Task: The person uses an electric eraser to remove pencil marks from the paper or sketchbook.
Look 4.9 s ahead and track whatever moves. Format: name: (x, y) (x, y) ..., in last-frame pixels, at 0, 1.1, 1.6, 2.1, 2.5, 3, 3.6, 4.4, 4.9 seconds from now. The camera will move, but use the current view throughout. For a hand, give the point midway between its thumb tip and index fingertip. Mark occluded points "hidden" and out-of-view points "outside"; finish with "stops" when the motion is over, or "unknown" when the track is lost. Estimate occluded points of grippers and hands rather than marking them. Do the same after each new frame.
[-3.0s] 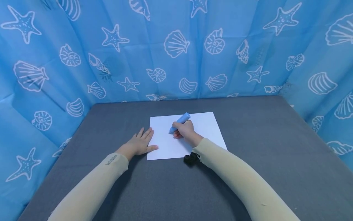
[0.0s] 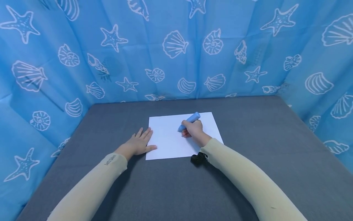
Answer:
light blue electric eraser: (189, 122) (179, 123) (178, 123) (178, 123) (178, 123) (190, 119) (212, 119) (233, 125) (237, 127)
right hand: (186, 125) (176, 127) (176, 127) (176, 127) (177, 127) (186, 122) (208, 120) (233, 123) (241, 125)

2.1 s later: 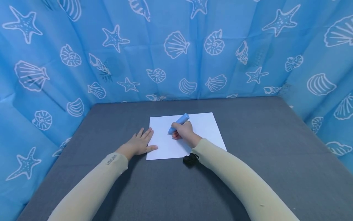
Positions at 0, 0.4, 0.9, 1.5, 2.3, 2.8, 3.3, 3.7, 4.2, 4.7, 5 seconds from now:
light blue electric eraser: (179, 123) (179, 123) (191, 120) (213, 120) (234, 125) (238, 128) (238, 130) (236, 135) (235, 140) stops
right hand: (177, 127) (178, 127) (187, 122) (209, 121) (234, 124) (242, 125) (242, 129) (242, 140) (240, 144) stops

